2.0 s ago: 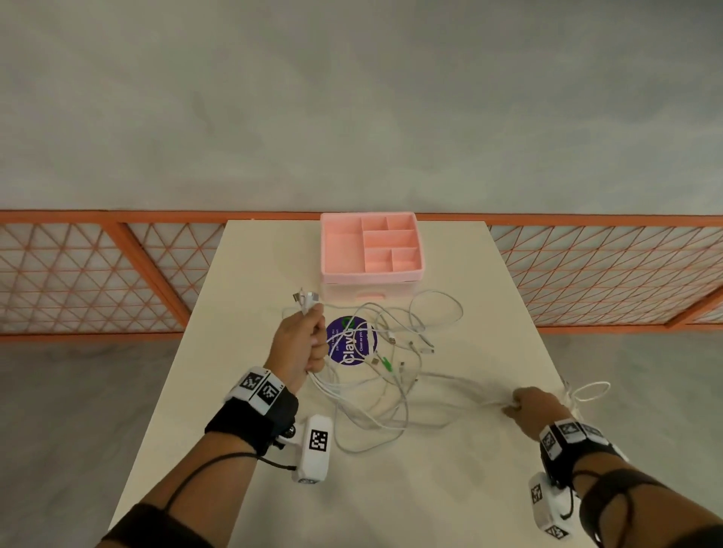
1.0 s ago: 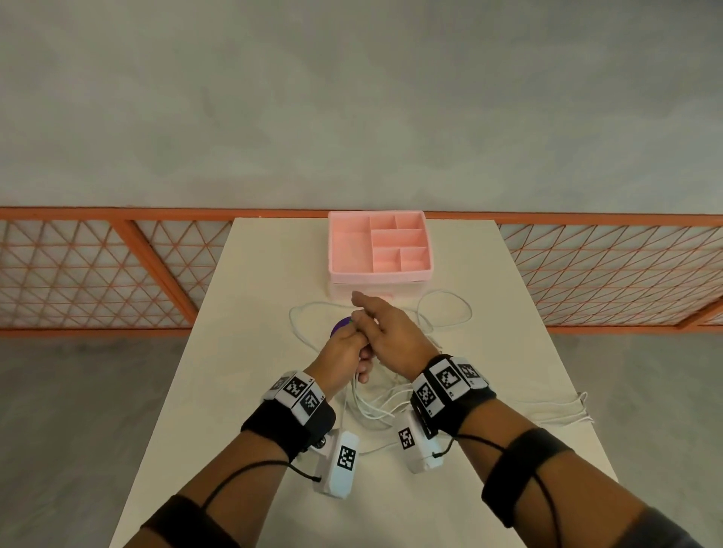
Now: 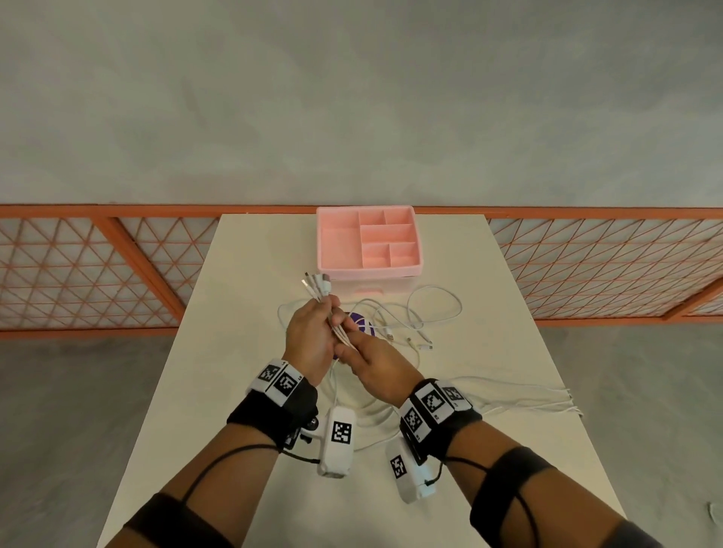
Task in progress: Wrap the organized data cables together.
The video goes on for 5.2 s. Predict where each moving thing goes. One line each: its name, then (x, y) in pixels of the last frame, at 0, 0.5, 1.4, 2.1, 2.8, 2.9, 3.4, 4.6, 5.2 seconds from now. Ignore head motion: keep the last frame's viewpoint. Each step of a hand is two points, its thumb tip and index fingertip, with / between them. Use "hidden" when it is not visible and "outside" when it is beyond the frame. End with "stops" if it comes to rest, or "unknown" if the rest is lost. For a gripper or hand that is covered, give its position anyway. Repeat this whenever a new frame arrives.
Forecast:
bundle of white data cables: (350, 379) (365, 359) (343, 405) (342, 401) (357, 386) (359, 385) (355, 380) (352, 375) (346, 353)
left hand: (325, 299)/(339, 304) (308, 309)/(314, 314) (312, 340)/(320, 348) (314, 328)/(324, 346) (350, 324)/(344, 324) (345, 314)/(344, 324) (330, 315)/(329, 319) (347, 303)/(357, 316) (310, 295)/(327, 300)
right hand: (339, 346)/(339, 359) (438, 353)/(462, 366) (376, 346)/(373, 350) (379, 356)/(379, 352) (349, 330)/(358, 329) (358, 323)/(361, 318) (405, 329)/(386, 326) (353, 299)/(359, 299) (356, 334)/(354, 346)

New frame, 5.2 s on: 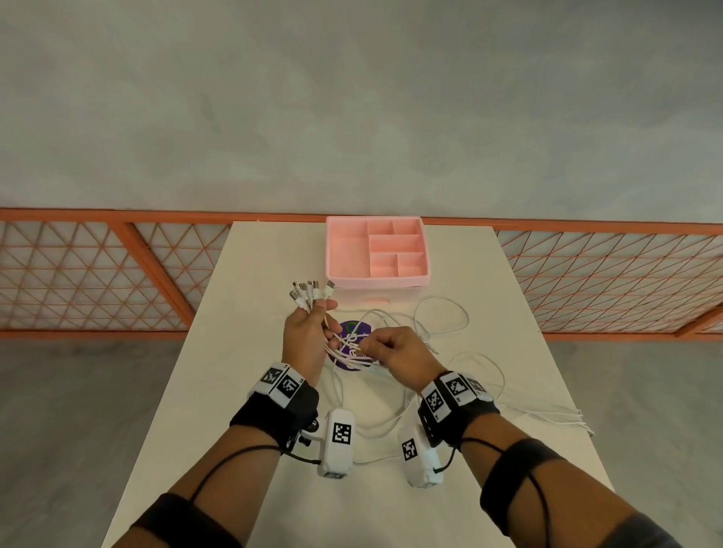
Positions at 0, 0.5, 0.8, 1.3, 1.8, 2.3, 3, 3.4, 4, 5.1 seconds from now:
bundle of white data cables: (352, 362) (367, 370) (382, 386) (385, 383) (393, 387) (403, 384) (374, 358) (389, 370) (395, 424) (360, 396)
left hand: (318, 303)/(335, 309) (309, 291)/(322, 302) (310, 301)/(320, 312) (307, 300)/(319, 311) (318, 304)/(329, 315) (340, 304)/(349, 309) (325, 305)/(326, 312) (287, 297)/(287, 306) (333, 333)/(330, 347) (326, 332)/(316, 344)
right hand: (363, 343)/(360, 355) (404, 366)/(392, 366) (515, 327)/(504, 325) (551, 339)/(544, 356) (585, 323)/(567, 317) (573, 394)/(564, 381) (381, 370)/(396, 385) (526, 416)/(545, 429) (540, 455)/(558, 434) (392, 318)/(384, 316)

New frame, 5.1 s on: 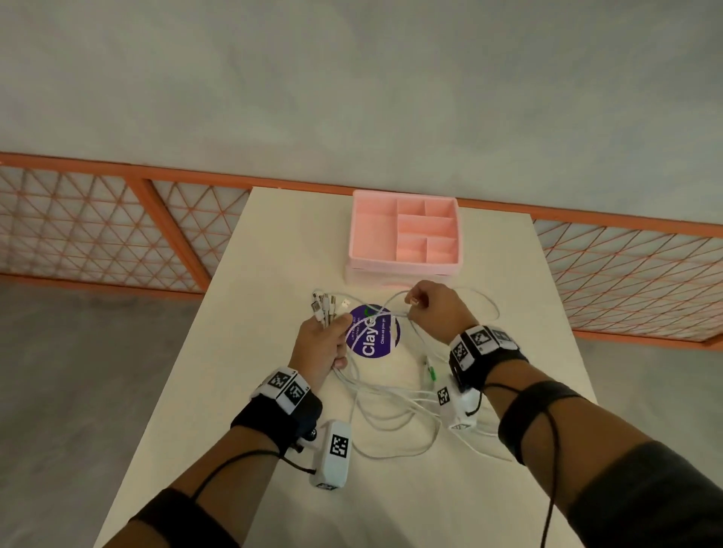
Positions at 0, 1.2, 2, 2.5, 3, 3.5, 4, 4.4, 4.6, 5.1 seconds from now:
bundle of white data cables: (378, 391) (380, 379) (382, 366) (394, 371) (392, 368) (398, 376) (394, 391) (398, 386) (397, 389) (390, 391)
left hand: (347, 318)/(336, 331) (351, 299)/(364, 315) (343, 287)/(355, 309) (334, 272)/(339, 300) (381, 286)/(382, 291) (386, 292)/(387, 300) (391, 316)/(387, 320) (385, 309)/(380, 309) (381, 312)/(375, 316) (378, 311)/(374, 318)
right hand: (417, 309)/(409, 306) (368, 317)/(365, 319) (366, 339)/(379, 355) (447, 354)/(440, 356) (429, 287)/(395, 297) (449, 282)/(430, 272) (405, 309)/(406, 323) (518, 221)/(504, 220) (485, 276)/(496, 239) (456, 249)/(446, 255)

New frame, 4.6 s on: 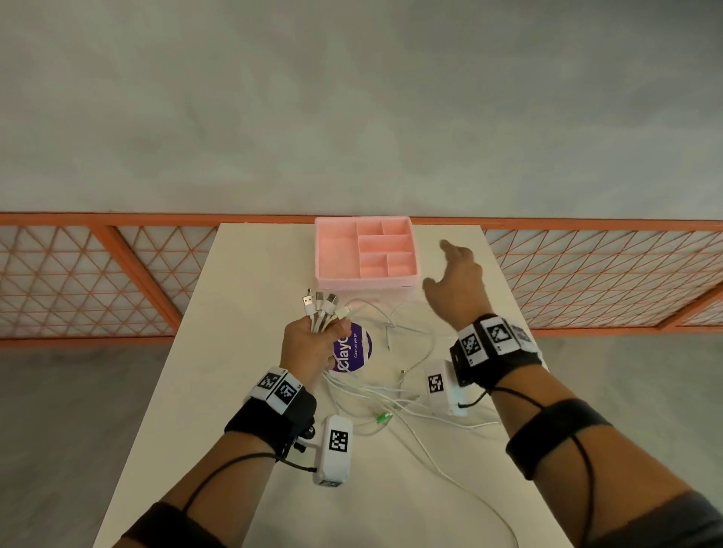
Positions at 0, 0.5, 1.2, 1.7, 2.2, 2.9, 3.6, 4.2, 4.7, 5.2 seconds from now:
bundle of white data cables: (367, 392) (362, 395) (369, 398) (381, 394) (362, 352) (420, 361) (399, 416) (359, 411) (360, 416) (355, 364)
left hand: (346, 322)/(341, 326) (343, 323)/(341, 329) (354, 321)/(354, 328) (335, 301)/(342, 323) (307, 257)/(312, 283) (297, 286)/(302, 312) (354, 321)/(339, 346) (347, 349)/(356, 357) (356, 353)/(368, 354) (350, 322)/(354, 337)
right hand: (435, 280)/(441, 247) (404, 258)/(397, 264) (384, 307)/(383, 317) (575, 318)/(589, 298) (374, 377)/(396, 394) (627, 360)/(632, 377) (532, 426)/(538, 395) (334, 325)/(322, 320) (344, 321)/(330, 313) (345, 375)/(360, 395)

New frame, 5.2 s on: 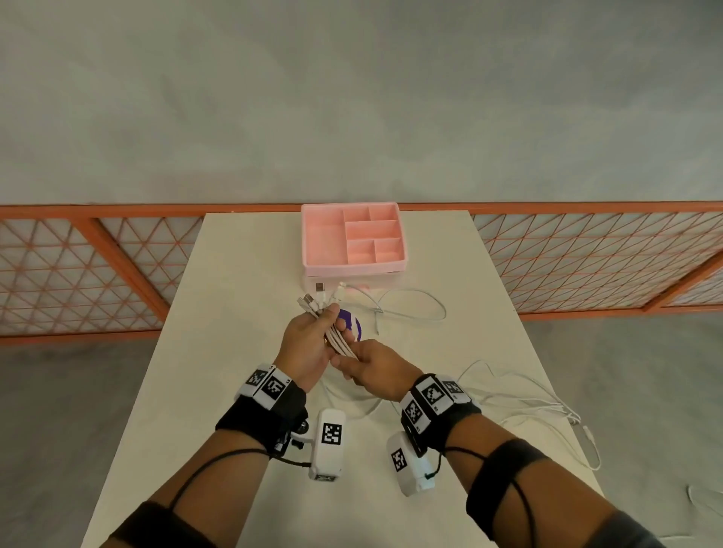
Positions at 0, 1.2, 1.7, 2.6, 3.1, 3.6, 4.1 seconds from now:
bundle of white data cables: (342, 348) (372, 390) (367, 381) (345, 393) (349, 387) (356, 374) (352, 367)
single white data cable: (384, 310) (384, 310) (384, 310) (384, 310) (352, 326) (367, 298) (364, 305)
left hand: (336, 306)/(340, 321) (315, 323)/(318, 336) (286, 319)/(290, 330) (301, 333)/(302, 340) (308, 325)/(308, 333) (335, 304)/(346, 313) (292, 310)/(305, 318)
right hand: (333, 359)/(348, 377) (427, 390)/(436, 362) (476, 385)/(474, 394) (384, 364)/(394, 358) (402, 298)/(407, 299) (344, 306)/(349, 307) (360, 329)/(346, 324)

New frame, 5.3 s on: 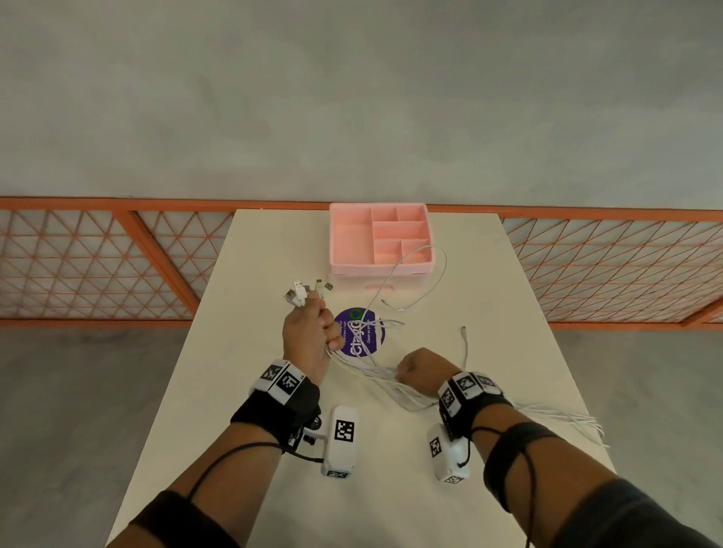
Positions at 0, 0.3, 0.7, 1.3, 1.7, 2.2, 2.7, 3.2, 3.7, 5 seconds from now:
bundle of white data cables: (371, 375) (372, 383) (383, 394) (392, 388) (405, 386) (399, 393) (389, 398) (389, 383) (390, 383) (407, 394)
single white data cable: (390, 299) (385, 300) (405, 282) (401, 303) (441, 291) (437, 302) (425, 307) (391, 313) (387, 315) (467, 223)
left hand: (314, 291)/(322, 309) (325, 297)/(330, 317) (398, 328)/(387, 326) (348, 318)/(349, 325) (304, 321)/(306, 327) (338, 326)/(338, 330) (347, 337)/(344, 337) (384, 318)/(372, 310) (357, 310)/(353, 323) (324, 318)/(323, 331)
right hand: (400, 376)/(401, 381) (403, 375)/(402, 378) (396, 334)/(397, 342) (451, 290)/(450, 296) (612, 268)/(601, 271) (517, 328)/(509, 319) (457, 293)/(458, 301) (396, 325)/(403, 335) (405, 300)/(403, 306) (624, 89)/(617, 91)

